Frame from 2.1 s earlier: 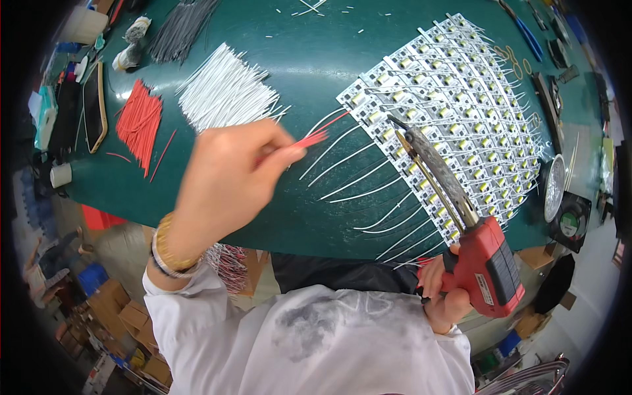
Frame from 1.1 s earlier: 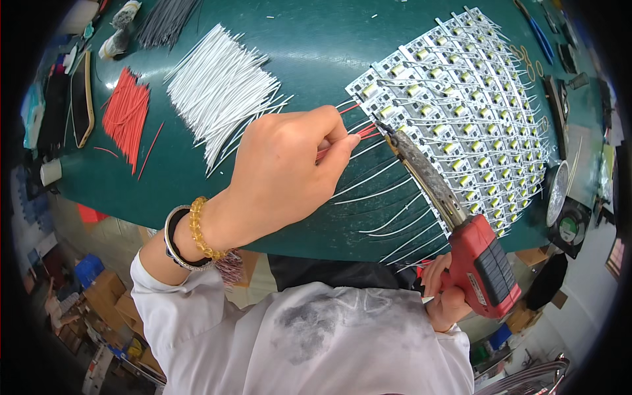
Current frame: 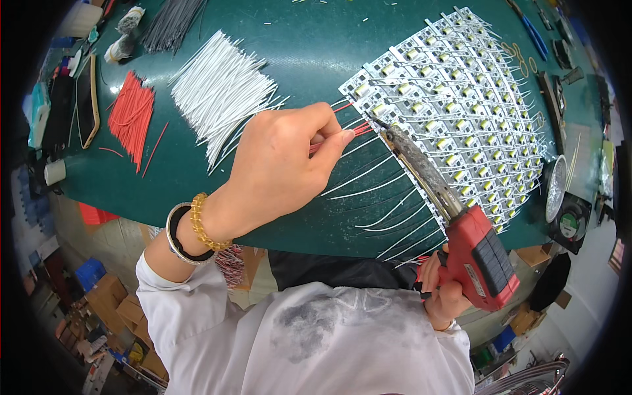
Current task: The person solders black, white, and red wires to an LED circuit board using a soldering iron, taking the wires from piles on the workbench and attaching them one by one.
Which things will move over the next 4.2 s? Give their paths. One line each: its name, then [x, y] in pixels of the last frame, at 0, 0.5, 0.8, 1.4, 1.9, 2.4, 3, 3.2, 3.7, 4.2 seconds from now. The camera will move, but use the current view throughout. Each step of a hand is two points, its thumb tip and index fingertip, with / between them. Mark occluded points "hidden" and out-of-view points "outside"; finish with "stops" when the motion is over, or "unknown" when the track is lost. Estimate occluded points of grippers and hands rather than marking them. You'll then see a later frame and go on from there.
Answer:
red soldering gun: [466, 231] [475, 239] [481, 248] [472, 253] [472, 256] [479, 262] [469, 264] [468, 265] [471, 266] [474, 275]
small bunch of red wires: [342, 136] [342, 137] [337, 136] [355, 150] [356, 151] [333, 169] [369, 168] [369, 166] [371, 163] [387, 188]
left hand: [345, 133]/[331, 139] [345, 132]/[330, 138] [335, 137]/[321, 139] [356, 148]/[344, 152] [357, 150]/[343, 153] [324, 166]/[310, 167] [364, 166]/[353, 171] [366, 165]/[354, 168] [368, 161]/[355, 166] [380, 188]/[372, 196]
right hand: [435, 289]/[436, 249] [449, 301]/[448, 235] [459, 309]/[455, 236] [455, 314]/[452, 255] [435, 293]/[429, 280] [455, 313]/[434, 288] [451, 305]/[434, 294] [434, 302]/[434, 303] [435, 302]/[435, 299] [452, 316]/[437, 296]

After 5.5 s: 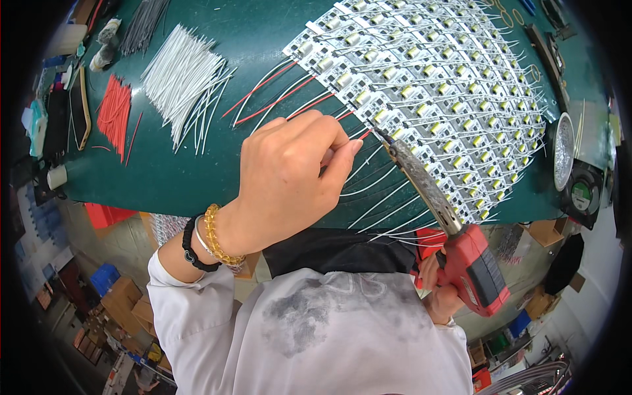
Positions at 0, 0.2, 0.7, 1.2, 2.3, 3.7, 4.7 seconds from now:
red soldering gun: [465, 247] [471, 251] [481, 256] [486, 267] [478, 248] [479, 261] [469, 272]
small bunch of red wires: [355, 143] [358, 142] [355, 141] [379, 171] [366, 153] [297, 161] [387, 174]
left hand: [351, 144]/[336, 150] [351, 143]/[337, 149] [348, 143]/[337, 147] [354, 172]/[350, 174] [361, 159]/[361, 162] [266, 165]/[263, 157] [371, 180]/[363, 187]
right hand: [435, 280]/[429, 280] [439, 283]/[431, 282] [455, 308]/[431, 284] [464, 320]/[459, 253] [451, 297]/[449, 260] [458, 307]/[441, 264] [436, 304]/[435, 299]

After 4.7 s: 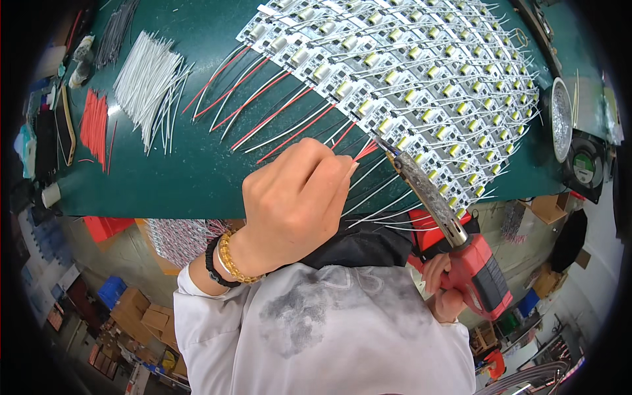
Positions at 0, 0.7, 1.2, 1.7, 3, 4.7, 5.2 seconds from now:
red soldering gun: [469, 255] [472, 252] [465, 245] [473, 249] [470, 267] [468, 273] [472, 269]
small bunch of red wires: [362, 153] [361, 152] [360, 151] [366, 147] [380, 163] [394, 174] [393, 169]
left hand: [347, 162]/[337, 170] [338, 159]/[340, 163] [338, 158]/[339, 162] [346, 155]/[344, 161] [368, 171]/[359, 184] [383, 182]/[373, 193] [380, 177]/[373, 186]
right hand: [436, 292]/[434, 286] [442, 293]/[437, 282] [446, 294]/[439, 265] [455, 300]/[448, 259] [438, 305]/[443, 284] [447, 306]/[446, 290] [446, 314]/[451, 273]

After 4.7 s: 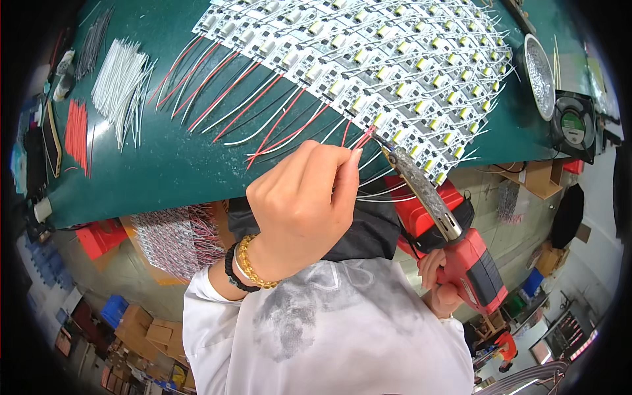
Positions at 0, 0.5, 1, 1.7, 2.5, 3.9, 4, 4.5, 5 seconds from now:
red soldering gun: [462, 250] [466, 244] [469, 244] [484, 263] [473, 256] [466, 263] [473, 264] [487, 262] [484, 272]
small bunch of red wires: [360, 143] [360, 140] [362, 140] [381, 166] [379, 162] [391, 173] [394, 174] [374, 193] hidden
left hand: [350, 153]/[339, 165] [346, 149]/[339, 158] [349, 150]/[340, 161] [367, 173]/[361, 179] [366, 169]/[361, 176] [376, 177]/[375, 181] [376, 177]/[375, 181] [303, 185]/[315, 190] [397, 181]/[401, 182]
right hand: [444, 287]/[441, 271] [443, 295]/[445, 251] [448, 301]/[442, 246] [466, 313]/[458, 246] [448, 303]/[449, 265] [444, 308]/[443, 279] [452, 308]/[442, 283] [471, 309]/[461, 245] [469, 319]/[462, 256]

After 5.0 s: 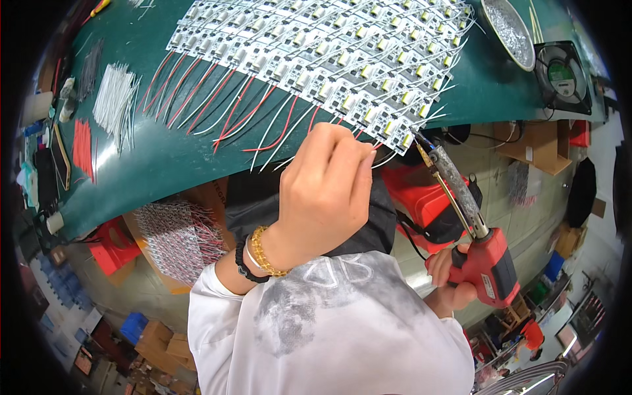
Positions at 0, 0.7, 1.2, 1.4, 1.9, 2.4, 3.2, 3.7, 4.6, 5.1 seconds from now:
red soldering gun: [486, 248] [480, 251] [513, 208] [500, 172] [490, 185] [491, 234] [465, 252] [471, 258] [428, 118] [439, 108]
white LED circuit board panel: [334, 50] [334, 50] [334, 50] [334, 50] [334, 50] [334, 50] [334, 50] [334, 50] [336, 14] [338, 12]
single red wire: hidden hidden hidden hidden hidden hidden [386, 167] [383, 171] [365, 176] [371, 170]
left hand: [362, 152]/[363, 151] [367, 154]/[367, 154] [303, 150]/[292, 150] [110, 151]/[105, 148] [93, 146]/[91, 147] [381, 166]/[382, 167] [377, 167]/[381, 165] [377, 172]/[380, 169] [202, 39]/[203, 30] [201, 32]/[201, 25]
right hand: [473, 303]/[460, 233] [461, 296]/[447, 263] [495, 248]/[479, 189] [491, 216]/[470, 163] [474, 231]/[467, 178] [473, 284]/[468, 224] [445, 300]/[438, 268] [456, 302]/[447, 273] [412, 142]/[444, 125] [420, 139]/[443, 122]

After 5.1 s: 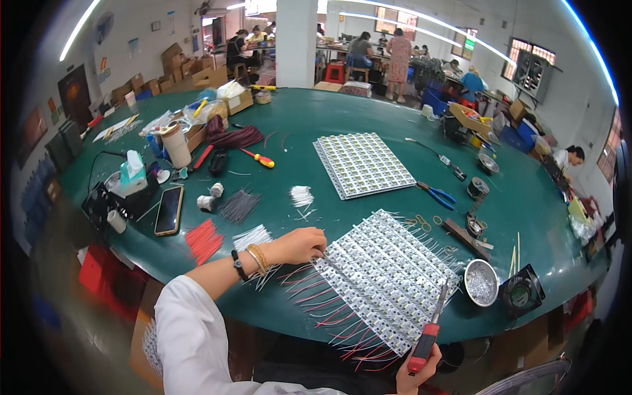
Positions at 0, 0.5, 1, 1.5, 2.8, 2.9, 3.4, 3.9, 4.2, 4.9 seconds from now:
red soldering gun: [428, 336] [440, 333] [442, 334] [449, 337] [434, 344] [437, 343] [439, 345] [440, 342] [430, 352] [437, 380]
single red wire: [379, 366] [387, 364] [394, 362] [394, 368] [387, 369] [387, 369] [388, 369] [391, 368] [391, 368] [386, 366]
left hand: [319, 255]/[320, 251] [327, 251]/[325, 248] [327, 263]/[330, 252] [325, 258]/[329, 257] [308, 265]/[317, 254] [308, 264]/[318, 254] [304, 263]/[317, 254] [307, 265]/[316, 257] [303, 265]/[311, 261] [295, 273]/[299, 270]
right hand: [413, 354]/[428, 343] [417, 342]/[437, 337] [410, 347]/[437, 340] [419, 345]/[443, 339] [405, 357]/[430, 347] [404, 357]/[430, 349] [405, 358]/[427, 351] [409, 357]/[422, 350] [412, 357]/[417, 352] [405, 377]/[418, 365]

